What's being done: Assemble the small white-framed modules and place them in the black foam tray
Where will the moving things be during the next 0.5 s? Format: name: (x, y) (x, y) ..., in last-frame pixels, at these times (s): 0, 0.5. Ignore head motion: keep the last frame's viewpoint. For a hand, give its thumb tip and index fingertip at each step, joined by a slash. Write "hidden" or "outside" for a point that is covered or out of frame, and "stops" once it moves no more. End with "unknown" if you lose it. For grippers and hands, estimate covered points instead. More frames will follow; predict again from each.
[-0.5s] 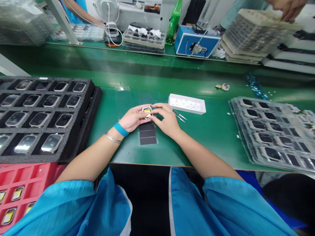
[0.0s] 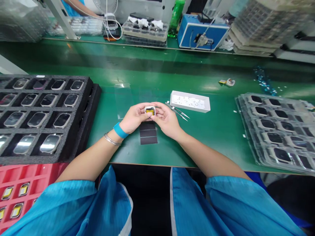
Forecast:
white-framed module with yellow battery: (150, 111) (133, 91)
left hand: (156, 113)/(155, 105) (138, 95)/(136, 84)
right hand: (149, 115)/(149, 104) (154, 106)/(156, 100)

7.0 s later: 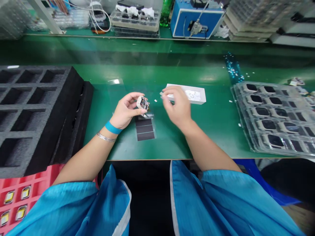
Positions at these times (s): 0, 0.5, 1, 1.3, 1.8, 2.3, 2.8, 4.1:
white-framed module with yellow battery: (143, 104) (145, 106) (148, 107) (146, 104) (141, 101) (150, 114) (148, 115) (131, 100)
left hand: (148, 113)/(143, 96) (147, 114)/(144, 98) (152, 116)/(147, 101) (152, 112)/(147, 99) (146, 105)/(142, 95) (153, 115)/(153, 107) (152, 113)/(152, 110) (131, 99)/(131, 96)
right hand: (167, 95)/(163, 98) (151, 106)/(151, 107) (152, 107)/(152, 110) (150, 106)/(151, 107) (154, 108)/(156, 107) (154, 106)/(151, 104) (148, 107)/(146, 105) (139, 115)/(137, 115)

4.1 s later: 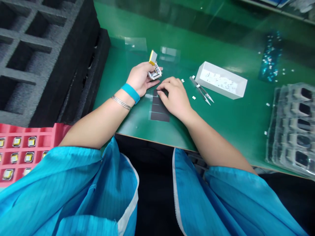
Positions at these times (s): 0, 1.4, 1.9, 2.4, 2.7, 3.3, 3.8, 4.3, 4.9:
white-framed module with yellow battery: (155, 70) (165, 74) (172, 87) (171, 87) (170, 86) (176, 85) (173, 81) (172, 78) (164, 65)
small black adhesive pad: hidden (176, 80) (172, 88) hidden hidden hidden hidden hidden hidden
left hand: (156, 68)/(156, 64) (168, 72)/(167, 68) (175, 86)/(176, 82) (176, 84)/(175, 82) (174, 83)/(174, 80) (173, 89)/(179, 80) (168, 82)/(177, 75) (177, 83)/(177, 72) (166, 64)/(166, 54)
right hand: (158, 92)/(156, 92) (182, 81)/(182, 85) (172, 88)/(177, 87) (171, 89)/(174, 88) (171, 88)/(171, 89) (180, 76)/(179, 80) (176, 82)/(169, 84) (169, 86)/(172, 65) (171, 81)/(176, 66)

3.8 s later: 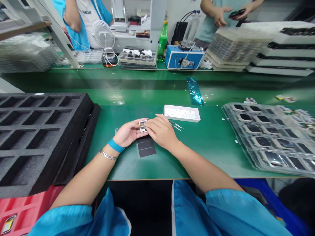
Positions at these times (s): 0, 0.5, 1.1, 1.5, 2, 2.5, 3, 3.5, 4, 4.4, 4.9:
white-framed module with yellow battery: (143, 127) (142, 125) (136, 118) (79, 87) hidden hidden hidden hidden hidden (72, 102) (72, 102)
white-framed module with yellow battery: (250, 100) (250, 100) (250, 100) (250, 100) (250, 100) (250, 100) (240, 92) (231, 85) (224, 79) (157, 119) (148, 123)
left hand: (142, 126)/(147, 120) (147, 126)/(147, 118) (137, 116)/(137, 110) (90, 94)/(77, 80) (76, 99)/(72, 98) (97, 96)/(70, 88) unknown
right hand: (147, 126)/(143, 127) (144, 128)/(143, 115) (144, 124)/(146, 114) (146, 124)/(144, 117) (147, 126)/(142, 120) (157, 108)/(157, 105) (229, 87)/(224, 84) (233, 93)/(239, 101) (221, 82)/(224, 77) (157, 121)/(160, 111) (150, 126)/(151, 126)

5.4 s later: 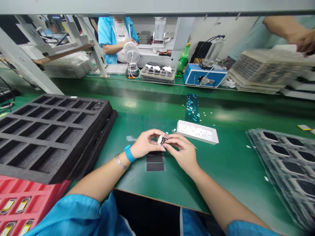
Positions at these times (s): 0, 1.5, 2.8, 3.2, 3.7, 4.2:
white-framed module with yellow battery: (162, 140) (166, 140) (165, 138) (168, 145) (168, 141) (163, 138)
left hand: (166, 151)/(165, 137) (167, 150)/(162, 135) (163, 140)/(165, 129) (167, 147)/(168, 138) (165, 141)/(167, 134) (160, 137)/(164, 130)
right hand: (165, 144)/(165, 143) (168, 143)/(165, 144) (191, 128)/(187, 126) (169, 140)/(167, 140) (167, 140)/(166, 133) (170, 139)/(170, 131)

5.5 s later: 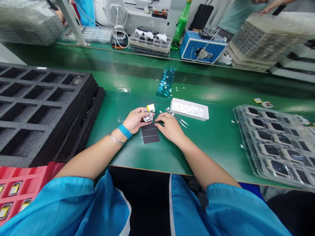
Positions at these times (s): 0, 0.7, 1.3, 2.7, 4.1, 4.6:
white-framed module with yellow battery: (148, 116) (148, 117) (148, 118) (151, 121) (152, 122) (152, 116)
left hand: (151, 113)/(150, 110) (151, 114)/(150, 111) (151, 114)/(151, 110) (156, 119)/(156, 116) (157, 122)/(159, 117) (154, 117)/(156, 110)
right hand: (156, 124)/(154, 123) (155, 123)/(154, 124) (157, 122)/(158, 124) (155, 123)/(160, 119) (157, 117)/(155, 118) (155, 120)/(152, 116)

